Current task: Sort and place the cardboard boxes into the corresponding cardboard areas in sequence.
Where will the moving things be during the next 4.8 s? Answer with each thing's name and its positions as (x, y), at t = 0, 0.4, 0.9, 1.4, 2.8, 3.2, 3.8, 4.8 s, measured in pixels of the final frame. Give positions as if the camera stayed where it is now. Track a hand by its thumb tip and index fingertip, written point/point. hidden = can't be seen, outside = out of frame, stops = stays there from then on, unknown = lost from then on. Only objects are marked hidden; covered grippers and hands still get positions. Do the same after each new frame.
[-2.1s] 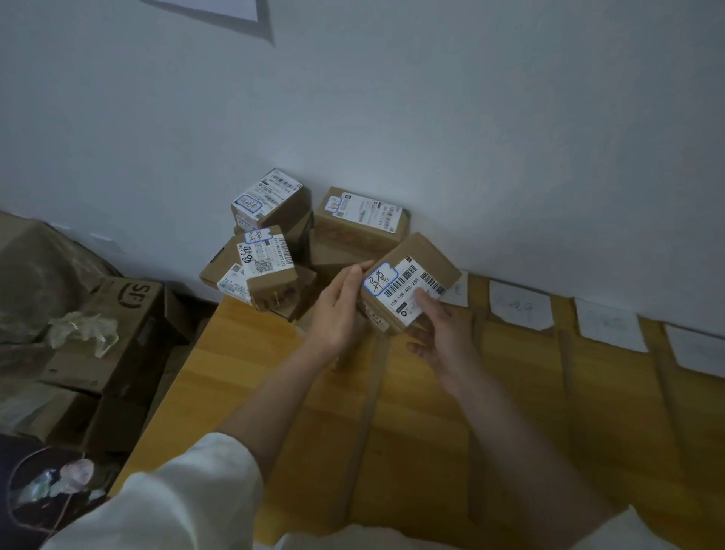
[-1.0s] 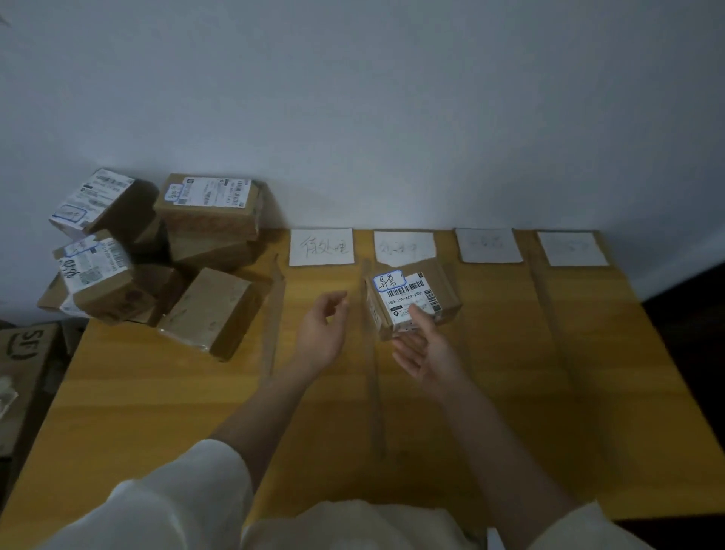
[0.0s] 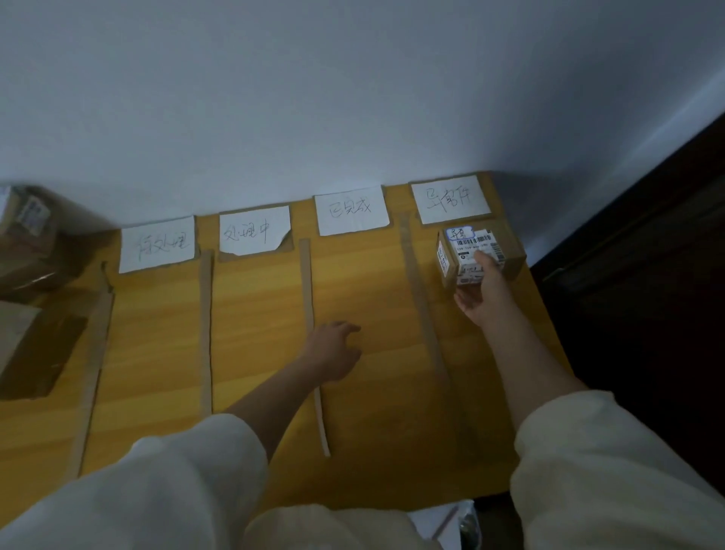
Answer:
small cardboard box with barcode label: (480, 253) (474, 242) stops
taped cardboard box with black-marked label: (34, 348) (34, 348) (34, 348) (34, 348) (34, 348) (45, 339) (42, 354) (81, 334)
left hand: (361, 345)/(358, 321) (364, 344)/(360, 320) (362, 344)/(356, 319) (334, 331)/(333, 319) outside outside outside outside
right hand: (470, 254)/(469, 269) (466, 237)/(463, 251) (466, 242)/(465, 254) (429, 256)/(428, 264) (10, 361)/(47, 336) outside/(40, 296) outside/(25, 338) (50, 332)/(93, 332)

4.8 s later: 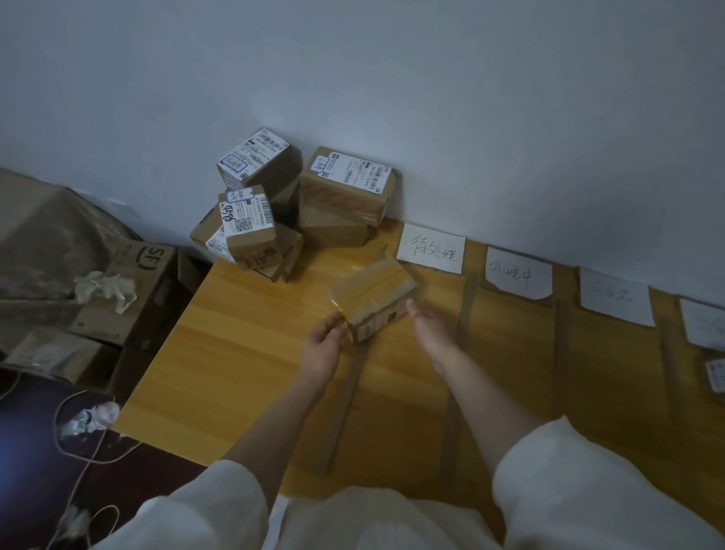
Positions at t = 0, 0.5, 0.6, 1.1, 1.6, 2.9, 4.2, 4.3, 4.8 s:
taped cardboard box with black-marked label: (374, 298) (379, 292) (378, 287) (399, 288) (414, 311) (574, 354) (621, 341) stops
left hand: (344, 326)/(345, 311) (358, 321)/(355, 307) (351, 311)/(344, 296) (350, 282)/(362, 278) (402, 277)/(379, 254) (529, 343)/(516, 345) (539, 396)/(514, 373) (538, 394)/(515, 373) (497, 374)/(489, 367)
right hand: (409, 298)/(409, 307) (425, 257)/(424, 261) (428, 248)/(416, 255) (456, 237)/(438, 241) (453, 320)/(441, 329) (618, 374)/(588, 385) (644, 345)/(624, 358) (649, 346)/(626, 361) (545, 371)/(544, 382)

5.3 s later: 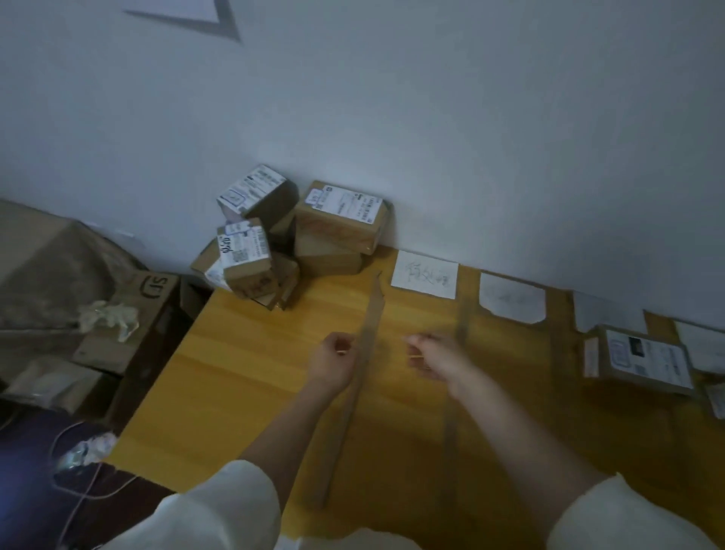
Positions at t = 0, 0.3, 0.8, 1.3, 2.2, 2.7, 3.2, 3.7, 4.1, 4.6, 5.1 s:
small cardboard box with QR label and handwritten number: (246, 256) (246, 256) (244, 256) (244, 247) (376, 303) (596, 411) outside outside outside outside outside
left hand: (356, 344)/(353, 340) (261, 319)/(247, 316) (231, 301)/(213, 273) (238, 310)/(225, 272) (334, 357)/(336, 337) (479, 422)/(474, 405) (559, 471)/(540, 437) (566, 489)/(536, 449) (565, 489)/(535, 449) (562, 485)/(533, 450) (527, 449)/(514, 441)
right hand: (403, 338)/(403, 341) (310, 281)/(318, 288) (255, 259)/(274, 258) (249, 258)/(275, 258) (388, 337)/(388, 320) (614, 434)/(592, 424) outside outside outside outside (609, 451)/(620, 471)

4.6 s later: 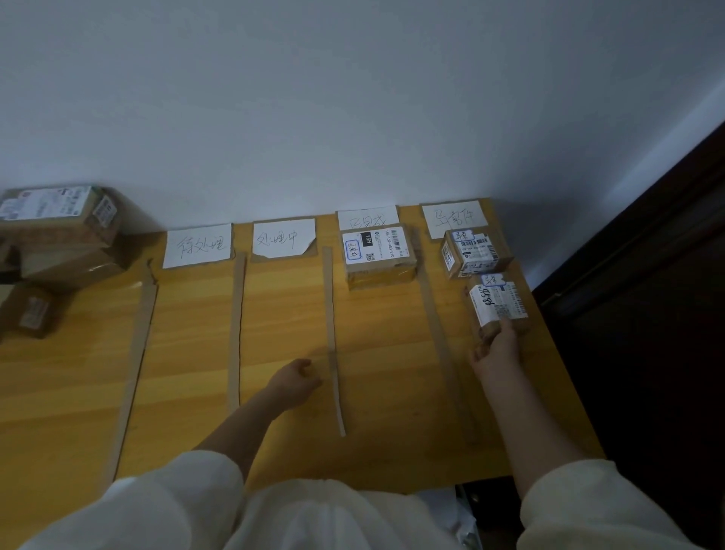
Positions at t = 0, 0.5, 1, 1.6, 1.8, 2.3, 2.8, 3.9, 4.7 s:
flat wide cardboard box: (8, 306) (8, 306) (8, 306) (8, 306) (8, 306) (7, 312) (16, 299) (105, 322) (129, 327)
left hand: (320, 379)/(306, 362) (271, 364)/(273, 361) (93, 356)/(94, 357) outside outside (1, 413)/outside outside outside (0, 331)/(16, 326)
right hand: (497, 312)/(489, 330) (327, 335)/(331, 347) (151, 319)/(149, 325) outside/(3, 334) outside/(10, 336) outside outside/(4, 319) (138, 324)/(104, 310) (125, 321)/(137, 317)

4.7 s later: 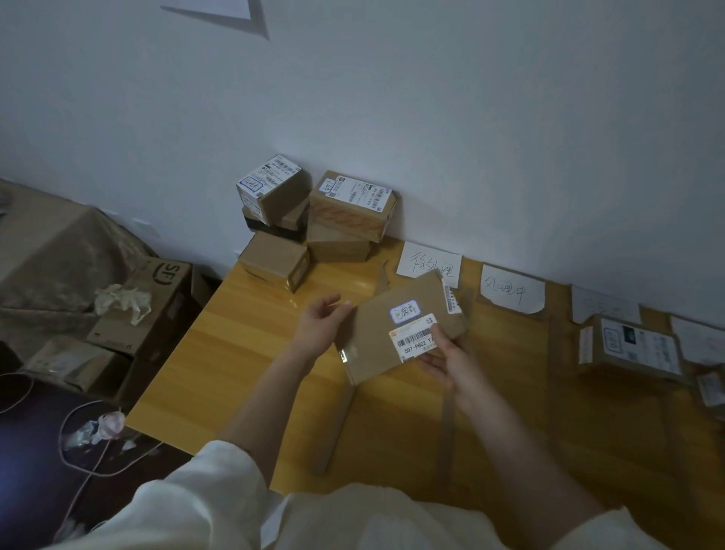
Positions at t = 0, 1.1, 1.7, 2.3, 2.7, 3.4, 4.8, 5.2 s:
flat wide cardboard box: (400, 327) (570, 410) (635, 461) (636, 452) (637, 443) stops
small cardboard box with yellow tape: (275, 261) (275, 261) (275, 261) (275, 261) (275, 261) (275, 261) (278, 264) (289, 283)
left hand: (351, 300)/(343, 294) (482, 384)/(473, 372) (522, 440)/(502, 416) (526, 446)/(502, 420) (522, 434)/(504, 415) (386, 369)/(381, 363) (269, 352)/(245, 316) (260, 325)/(248, 316)
right hand: (429, 330)/(427, 327) (576, 424)/(579, 414) (659, 464)/(661, 457) (629, 463)/(652, 443) (612, 433)/(616, 427) (423, 375)/(429, 382) (268, 287)/(298, 247) (269, 307)/(314, 283)

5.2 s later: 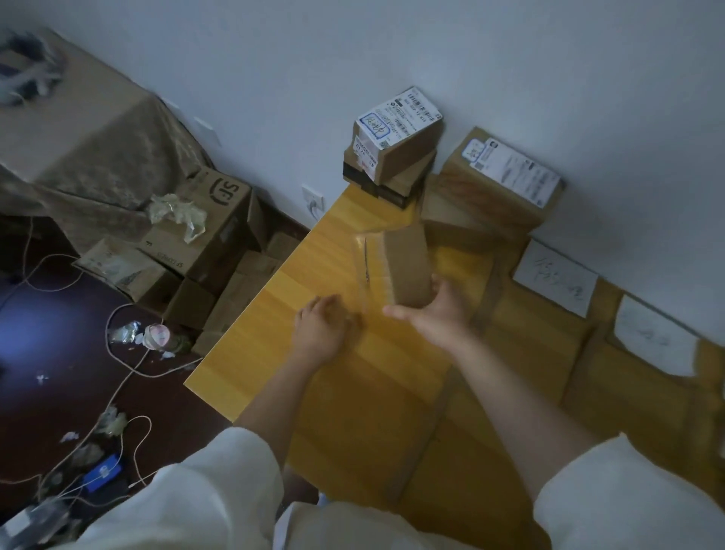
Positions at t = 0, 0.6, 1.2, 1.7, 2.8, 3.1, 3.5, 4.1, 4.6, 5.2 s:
small cardboard box with yellow tape: (394, 270) (476, 319) (492, 359) (502, 371) (566, 366) (594, 391) (638, 426) (707, 442) (690, 411) (691, 406)
left hand: (351, 314)/(334, 294) (416, 286)/(420, 288) (441, 324)/(440, 323) (460, 342)/(458, 345) (557, 436)/(513, 367) (581, 445)/(533, 391) (606, 473)/(565, 416) (540, 451)/(532, 409) (526, 448)/(517, 407) (489, 377)/(489, 358)
right hand: (379, 308)/(426, 279) (466, 380)/(515, 312) (573, 359)/(564, 343) (586, 376)/(569, 365) (580, 417)/(561, 383) (613, 429)/(599, 409) (652, 464)/(630, 450) (686, 435)/(659, 442) (663, 406)/(638, 410) (573, 358)/(563, 358)

